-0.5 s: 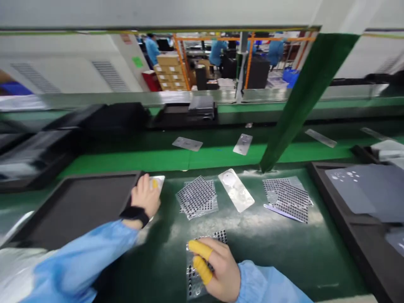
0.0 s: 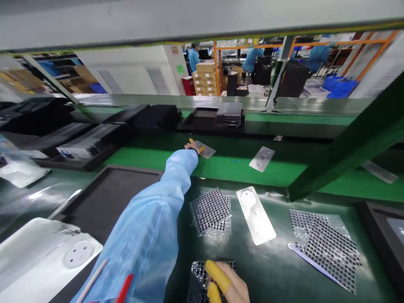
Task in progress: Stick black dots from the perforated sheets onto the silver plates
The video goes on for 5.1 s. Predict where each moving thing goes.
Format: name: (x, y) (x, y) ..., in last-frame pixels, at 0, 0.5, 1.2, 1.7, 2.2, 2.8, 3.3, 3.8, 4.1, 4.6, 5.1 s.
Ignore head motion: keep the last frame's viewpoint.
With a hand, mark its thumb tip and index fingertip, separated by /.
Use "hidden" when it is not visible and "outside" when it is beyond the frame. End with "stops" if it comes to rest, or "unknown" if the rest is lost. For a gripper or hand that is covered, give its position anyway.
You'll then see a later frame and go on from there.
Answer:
silver plate: (261, 158) (261, 158) (261, 158) (226, 151) (116, 261) outside outside (188, 301) outside outside outside
clear sheet of black dots: (210, 280) (204, 299) outside (206, 296) (212, 289) (198, 297) outside (203, 298) (180, 302) stops
right hand: (209, 284)/(202, 264) (209, 298)/(199, 276) (202, 292)/(192, 271) unknown

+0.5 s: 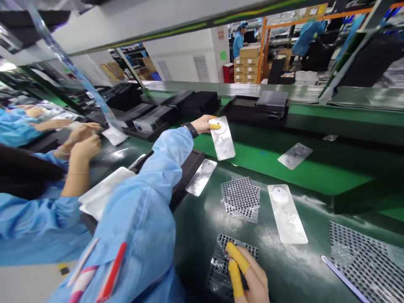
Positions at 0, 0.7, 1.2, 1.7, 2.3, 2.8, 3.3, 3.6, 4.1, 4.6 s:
silver plate: (295, 156) (295, 156) (265, 143) (177, 208) (202, 263) (208, 274) (212, 262) (188, 254) (199, 261) (201, 264)
clear sheet of black dots: (230, 266) (226, 268) (231, 264) (235, 262) (224, 263) (229, 272) (225, 265) (211, 259) stops
right hand: (234, 267)/(227, 247) (230, 260)/(223, 240) unknown

